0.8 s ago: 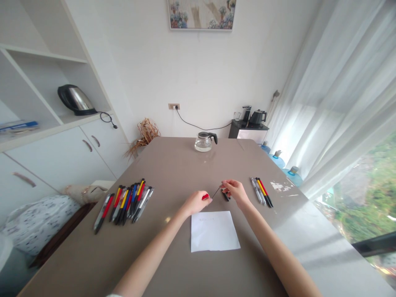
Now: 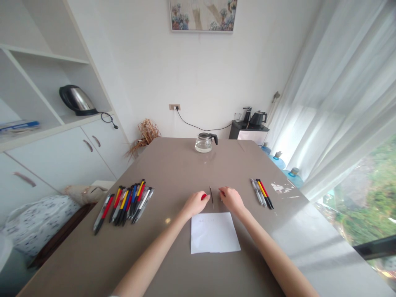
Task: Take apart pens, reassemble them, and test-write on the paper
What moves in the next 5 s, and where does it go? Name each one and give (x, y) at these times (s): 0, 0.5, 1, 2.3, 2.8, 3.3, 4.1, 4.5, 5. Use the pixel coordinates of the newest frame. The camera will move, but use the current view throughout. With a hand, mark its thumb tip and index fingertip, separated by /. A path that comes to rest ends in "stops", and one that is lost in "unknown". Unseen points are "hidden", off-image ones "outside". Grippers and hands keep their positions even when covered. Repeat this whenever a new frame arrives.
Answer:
red pen barrel: (204, 196) (202, 199) (204, 196) (222, 188) (224, 198) (219, 199) stops
left hand: (209, 196)/(206, 202) (203, 190)/(204, 189) (203, 190)/(204, 190) (202, 189)/(201, 190) (203, 191)/(203, 192) (204, 192)/(205, 194) (208, 195)/(206, 196) stops
right hand: (222, 193)/(219, 193) (210, 200)/(209, 192) (209, 204)/(205, 195) (225, 186)/(222, 187) (224, 202)/(220, 198) (221, 202)/(215, 197) (216, 206)/(212, 199) stops

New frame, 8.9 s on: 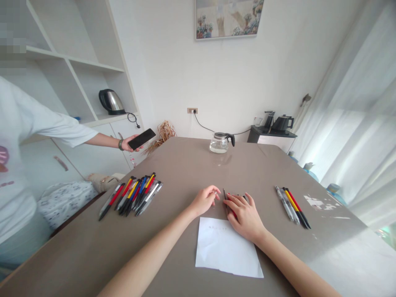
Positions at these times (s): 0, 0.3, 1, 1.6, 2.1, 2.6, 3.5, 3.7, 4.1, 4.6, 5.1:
left hand: (216, 193)/(220, 194) (216, 195)/(221, 195) (216, 195)/(221, 196) (218, 194)/(220, 194) (221, 195)/(221, 197) (225, 199)/(221, 200) (227, 198)/(224, 199) stops

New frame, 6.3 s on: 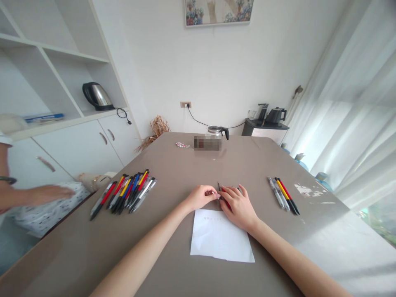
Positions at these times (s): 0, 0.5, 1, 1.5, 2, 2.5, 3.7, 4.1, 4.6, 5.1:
left hand: (220, 196)/(218, 198) (223, 196)/(222, 198) (216, 192)/(217, 192) (215, 194)/(217, 193) (216, 198)/(218, 199) (214, 204)/(215, 201) (215, 199)/(215, 198) (203, 180)/(205, 186) (206, 182)/(208, 187) (206, 184)/(207, 189)
right hand: (224, 201)/(219, 195) (224, 199)/(222, 197) (228, 195)/(226, 194) (226, 196)/(224, 195) (225, 198)/(224, 198) (224, 199)/(225, 199) (239, 187)/(234, 190) (250, 182)/(243, 184) (226, 212)/(226, 186) (228, 213)/(225, 196)

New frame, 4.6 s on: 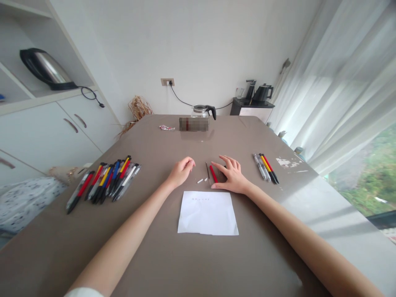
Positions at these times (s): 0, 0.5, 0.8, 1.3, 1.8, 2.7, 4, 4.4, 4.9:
red pen barrel: (213, 174) (215, 177) (217, 176) (209, 184) (202, 176) (201, 168) (200, 169) (198, 168) (197, 168)
left hand: (193, 162)/(195, 167) (193, 164)/(195, 169) (195, 170)/(196, 172) (205, 184)/(209, 178) (200, 178)/(203, 173) (195, 167)/(202, 165) stops
right hand: (214, 188)/(213, 165) (215, 189)/(212, 174) (216, 186)/(215, 177) (218, 180)/(208, 186) (234, 163)/(218, 167) (220, 168)/(225, 168) (208, 172)/(212, 173) (216, 175)/(217, 178) (203, 180)/(201, 180)

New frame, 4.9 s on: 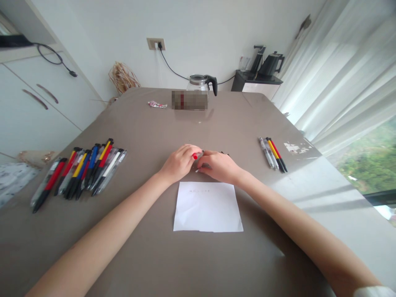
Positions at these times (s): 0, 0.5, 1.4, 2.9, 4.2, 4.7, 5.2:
red pen barrel: (195, 156) (195, 156) (192, 150) (194, 151) (195, 155) (191, 144) (191, 144)
small white pen part: (198, 171) (206, 144) (197, 146) hidden hidden hidden hidden
small white pen part: (205, 169) (205, 169) (205, 169) (199, 148) hidden hidden hidden
left hand: (195, 156)/(202, 154) (196, 156)/(202, 154) (194, 153)/(197, 151) (196, 154)/(195, 152) (194, 156)/(197, 150) (192, 149)/(187, 134) (191, 147)/(190, 142)
right hand: (202, 169)/(200, 169) (215, 142)/(208, 146) (201, 155)/(199, 146) (207, 150)/(195, 148) (204, 155)/(197, 148) (206, 149)/(204, 147) (203, 154)/(199, 153)

